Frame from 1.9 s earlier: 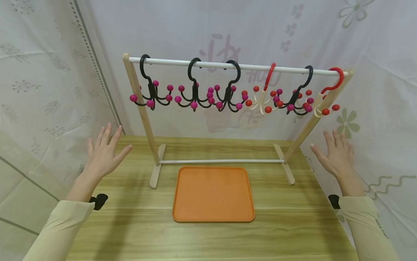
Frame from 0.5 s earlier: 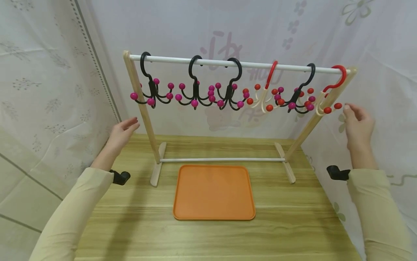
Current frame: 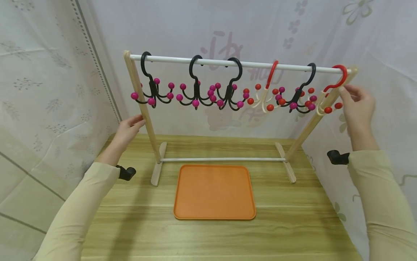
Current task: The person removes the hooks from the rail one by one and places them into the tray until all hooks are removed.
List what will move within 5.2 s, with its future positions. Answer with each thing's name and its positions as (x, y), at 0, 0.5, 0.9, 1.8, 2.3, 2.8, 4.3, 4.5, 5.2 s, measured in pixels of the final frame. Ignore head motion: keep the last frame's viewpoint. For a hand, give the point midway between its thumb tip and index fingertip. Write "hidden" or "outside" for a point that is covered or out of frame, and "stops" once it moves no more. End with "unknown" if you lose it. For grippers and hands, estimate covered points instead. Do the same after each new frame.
red and cream multi-prong hook: (326, 97) (326, 96) (327, 95) (329, 94) (331, 92) (334, 96) (291, 146) (283, 152) (263, 162)
right hand: (339, 85) (335, 78) (335, 77) (340, 74) (347, 73) (350, 82) (301, 137) (292, 143) (270, 157)

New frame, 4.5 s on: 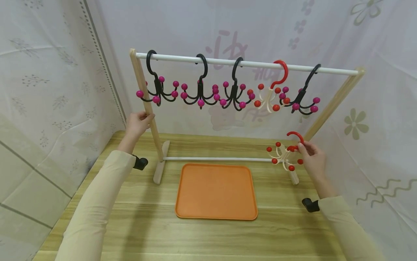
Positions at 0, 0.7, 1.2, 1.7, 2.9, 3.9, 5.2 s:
red and cream multi-prong hook: (287, 152) (266, 163) (256, 166) (246, 170) (239, 175) stops
right hand: (296, 144) (273, 158) (262, 161) (250, 166) (239, 170) (244, 171) (302, 98)

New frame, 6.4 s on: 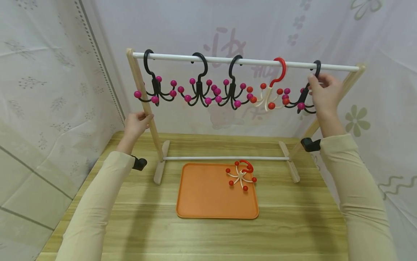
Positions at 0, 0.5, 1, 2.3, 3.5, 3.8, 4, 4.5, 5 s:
black hook with pink balls: (304, 94) (301, 92) (306, 88) (295, 125) (246, 149) (234, 156) (226, 161) (218, 169) (217, 172)
right hand: (307, 74) (311, 72) (321, 68) (306, 114) (251, 142) (237, 150) (228, 155) (216, 166) (214, 170)

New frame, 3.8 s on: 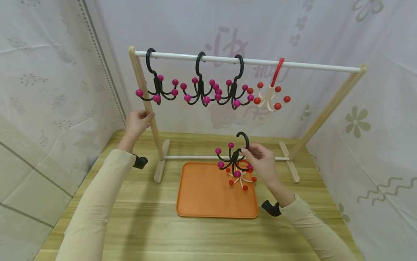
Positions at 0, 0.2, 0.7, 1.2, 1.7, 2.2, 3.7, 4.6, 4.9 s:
black hook with pink balls: (235, 156) (227, 160) (218, 169) (218, 172) (218, 174) stops
right hand: (238, 150) (229, 155) (217, 165) (215, 169) (214, 171) (215, 172) (260, 109) (269, 70) (274, 72)

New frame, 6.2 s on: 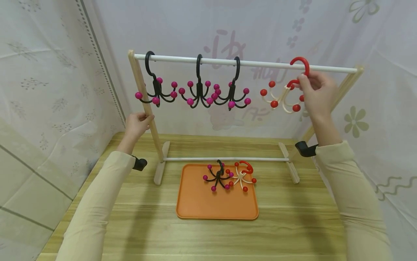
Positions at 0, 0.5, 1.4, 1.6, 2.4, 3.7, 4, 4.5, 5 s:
red and cream multi-prong hook: (286, 92) (276, 115) (235, 149) (227, 155) (202, 171) (200, 178) stops
right hand: (297, 73) (286, 102) (240, 143) (231, 148) (201, 166) (196, 175) (196, 177) (196, 175) (197, 172)

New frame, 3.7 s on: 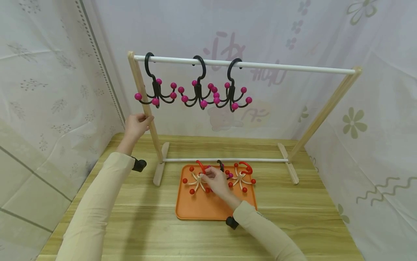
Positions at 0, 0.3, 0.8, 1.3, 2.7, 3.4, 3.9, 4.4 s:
right hand: (196, 176) (196, 178) (195, 176) (197, 172) (234, 125) (231, 84) (225, 74) (222, 72)

